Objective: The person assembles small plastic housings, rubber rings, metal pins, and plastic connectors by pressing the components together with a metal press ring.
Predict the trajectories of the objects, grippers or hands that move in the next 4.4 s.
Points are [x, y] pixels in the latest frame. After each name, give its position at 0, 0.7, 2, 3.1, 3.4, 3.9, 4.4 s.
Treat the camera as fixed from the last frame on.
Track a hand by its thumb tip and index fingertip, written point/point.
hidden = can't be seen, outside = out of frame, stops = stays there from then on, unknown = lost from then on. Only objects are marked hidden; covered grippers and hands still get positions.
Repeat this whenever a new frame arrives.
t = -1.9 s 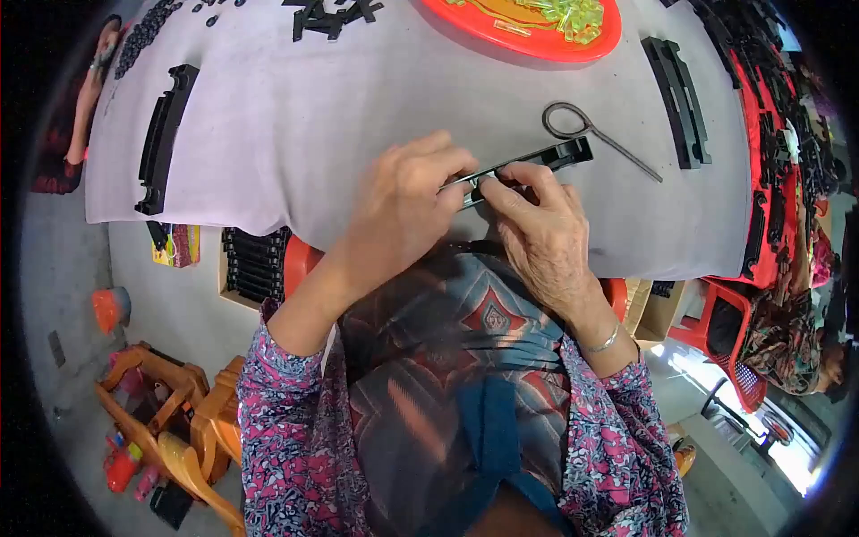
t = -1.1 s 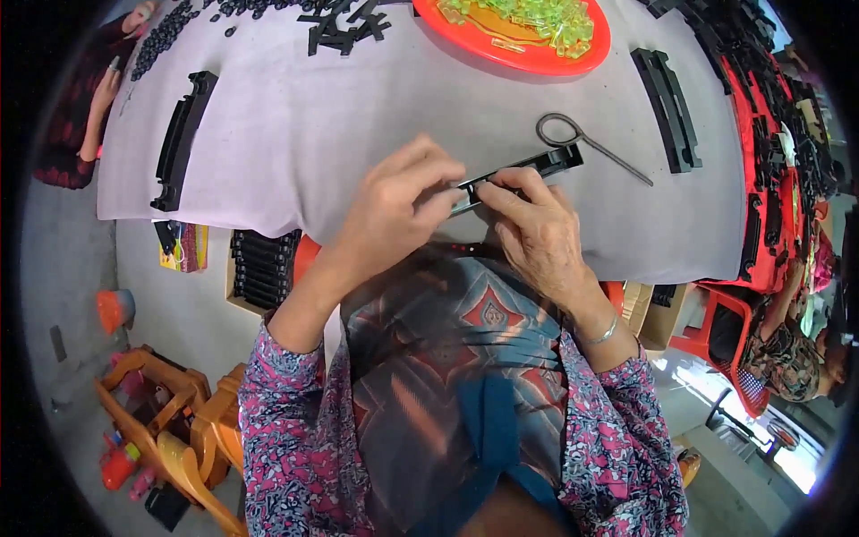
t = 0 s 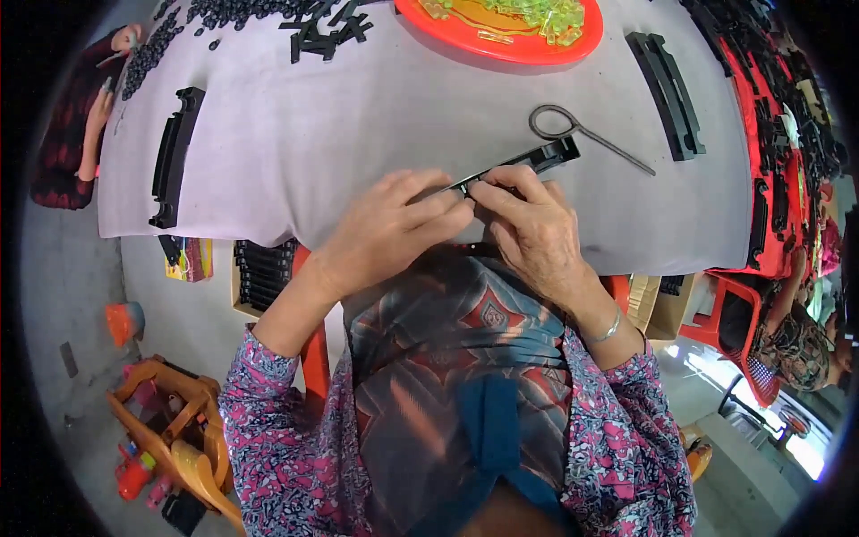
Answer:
metal press ring tool: [582, 130] [582, 130] [582, 130] [597, 130] [637, 104] [610, 118] [581, 140]
left hand: [436, 233]/[465, 209] [439, 230]/[468, 209] [436, 230]/[464, 206] [473, 207]/[491, 183] stops
right hand: [495, 216]/[478, 193] [495, 217]/[477, 192] [493, 218]/[476, 190] [606, 144]/[611, 134] [630, 112]/[629, 105] [642, 82]/[589, 148] [604, 92]/[566, 161]

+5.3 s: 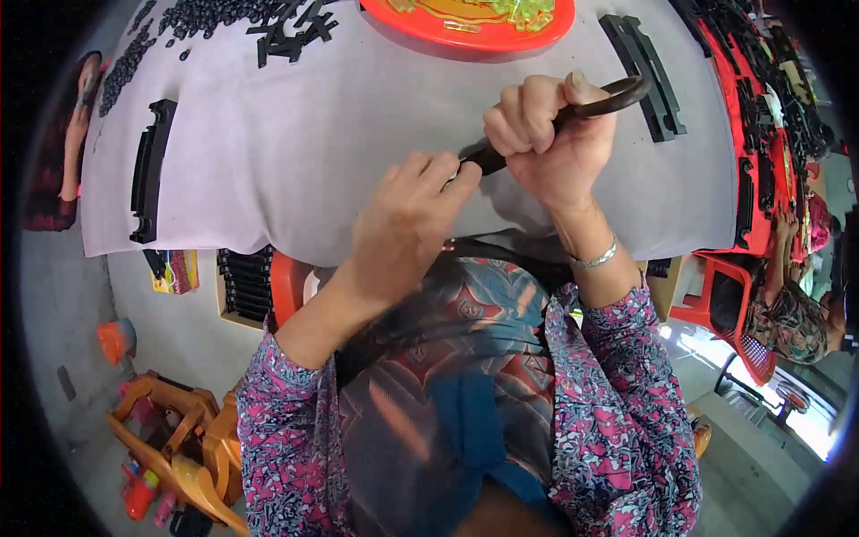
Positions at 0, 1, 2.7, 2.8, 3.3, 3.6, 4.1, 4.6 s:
black plastic housing: [464, 164] [459, 176] [452, 177] [452, 176] [450, 176] [444, 175] [453, 173] [454, 174]
metal press ring tool: [561, 117] [587, 113] [552, 151] [551, 151] [526, 169] [507, 183] [565, 128] [577, 120]
left hand: [447, 203]/[466, 168] [433, 197]/[451, 182] [440, 205]/[465, 178] stops
right hand: [571, 73]/[551, 118] [609, 76]/[576, 136] [559, 111]/[541, 165] [555, 111]/[539, 166] [513, 140]/[503, 172] [493, 152]/[481, 172] [594, 79]/[550, 152] [598, 75]/[567, 145]

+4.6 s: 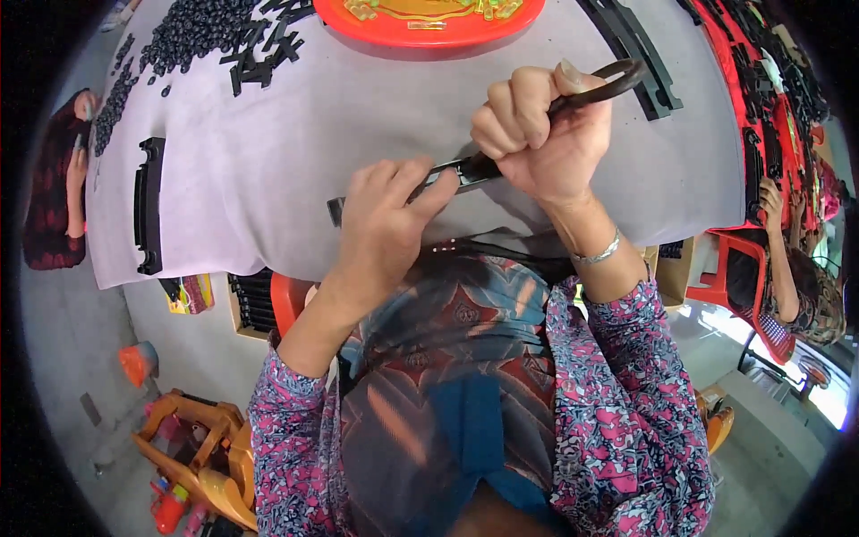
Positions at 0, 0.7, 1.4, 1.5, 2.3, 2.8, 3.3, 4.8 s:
black plastic housing: [438, 177] [436, 176] [433, 174] [434, 176] [440, 176] [437, 178] [412, 182] [439, 204]
metal press ring tool: [554, 107] [540, 111] [538, 105] [535, 108] [600, 77] [529, 122] [490, 205] [590, 144]
left hand: [426, 205]/[450, 176] [426, 203]/[447, 175] [429, 200]/[445, 176] [430, 198]/[445, 174] [425, 198]/[440, 176] [417, 195]/[432, 172] [386, 171]/[382, 134] [439, 223]/[448, 206]
right hand: [568, 56]/[545, 136] [545, 70]/[530, 120] [553, 51]/[527, 129] [548, 54]/[521, 133] [619, 22]/[598, 95] [495, 113]/[501, 140] [458, 199]/[454, 221] [609, 95]/[592, 160]

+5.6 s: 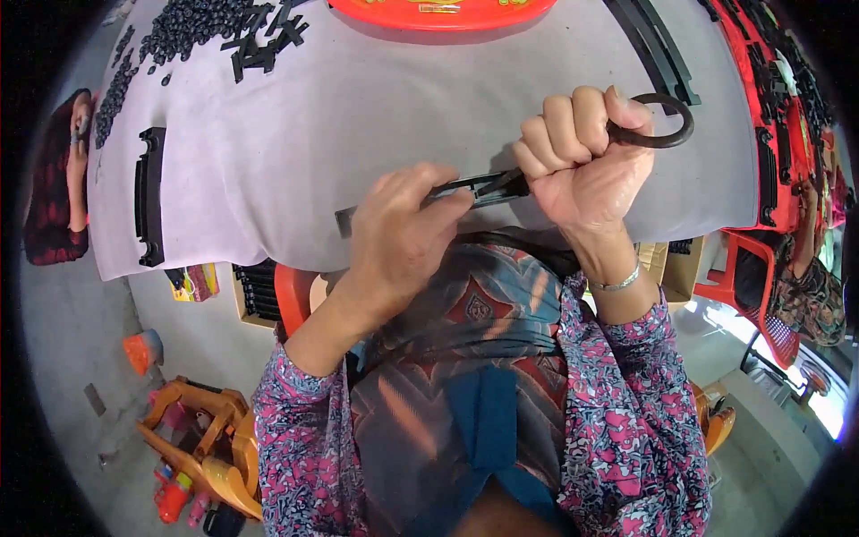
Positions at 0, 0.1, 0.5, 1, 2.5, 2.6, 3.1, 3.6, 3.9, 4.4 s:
metal press ring tool: [604, 133] [603, 132] [587, 123] [583, 109] [558, 99] stops
left hand: [447, 216]/[460, 199] [448, 216]/[460, 200] [446, 209]/[457, 196] [452, 203]/[458, 189] [435, 213]/[430, 185] [433, 214]/[430, 186] [434, 214]/[432, 184] [425, 214]/[429, 170] [413, 217]/[423, 175] [419, 211]/[433, 177]
right hand: [617, 88]/[600, 152] [615, 87]/[598, 150] [602, 80]/[588, 138] [597, 68]/[585, 125] [497, 198]/[512, 174] [498, 208]/[512, 184] [478, 229]/[485, 198] [463, 227]/[445, 194] [438, 228]/[431, 222] [439, 232]/[434, 216]

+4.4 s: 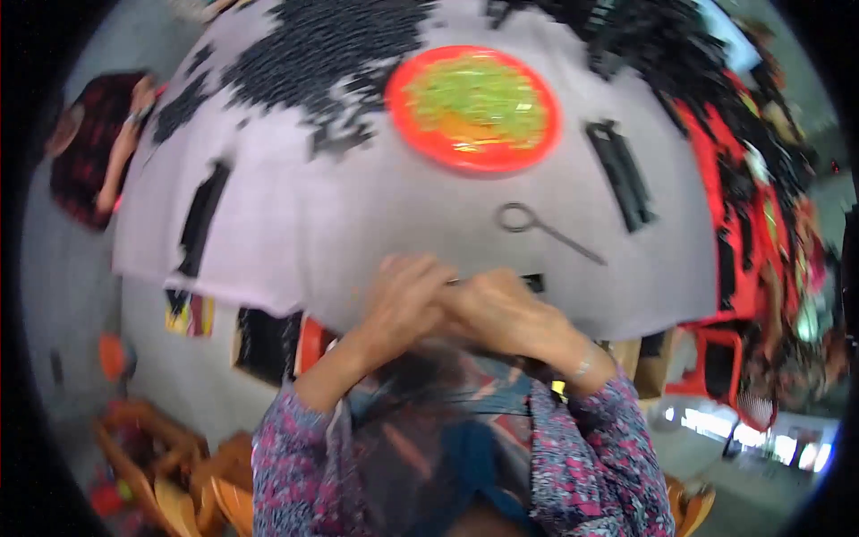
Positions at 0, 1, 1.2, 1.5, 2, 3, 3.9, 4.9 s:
black plastic housing: [463, 287] [218, 215] [221, 216] [219, 214] [218, 225] stops
left hand: [433, 300]/[448, 276] [226, 241]/[206, 228] [225, 240]/[204, 226] [221, 238]/[199, 223] [314, 227]/[306, 201] [411, 248]/[410, 223] [453, 277]/[456, 250] [448, 274]/[452, 247]
right hand: [446, 317]/[444, 305] [481, 287]/[485, 283] [481, 287]/[487, 282] [480, 287]/[485, 282] [470, 291]/[473, 284] [442, 290]/[464, 284] [440, 277]/[449, 272] [434, 278]/[443, 275]

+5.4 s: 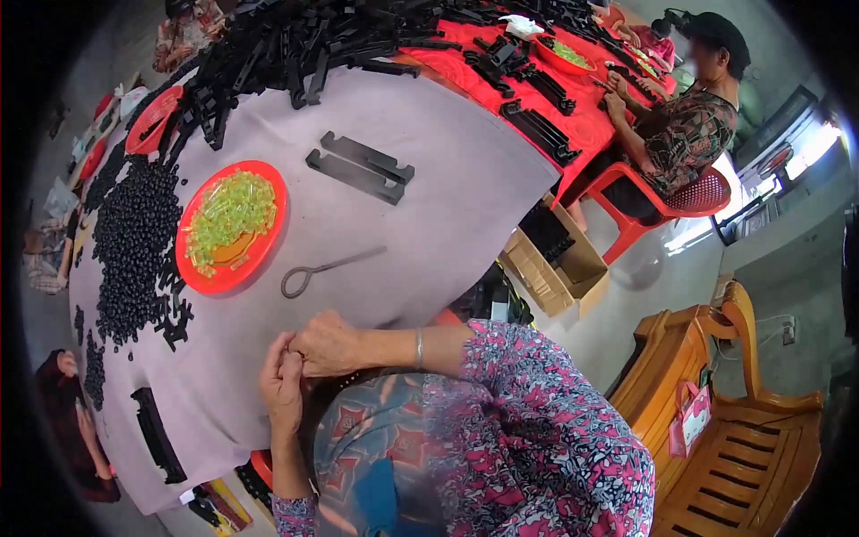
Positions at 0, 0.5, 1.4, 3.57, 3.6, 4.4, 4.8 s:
black plastic housing: [354, 177] [354, 177] [354, 177] [274, 317] [275, 322] [295, 326] [293, 326]
left hand: [295, 352]/[289, 331] [309, 367]/[291, 331] [286, 353]/[288, 333] [235, 348]/[224, 329] [242, 347]/[226, 329] [281, 356]/[262, 338] [278, 356]/[260, 338]
right hand: [296, 365]/[308, 356] [298, 366]/[307, 356] [294, 373]/[308, 358] [317, 313]/[297, 295] [317, 312]/[297, 295] [325, 311]/[310, 292] [324, 313]/[310, 294]

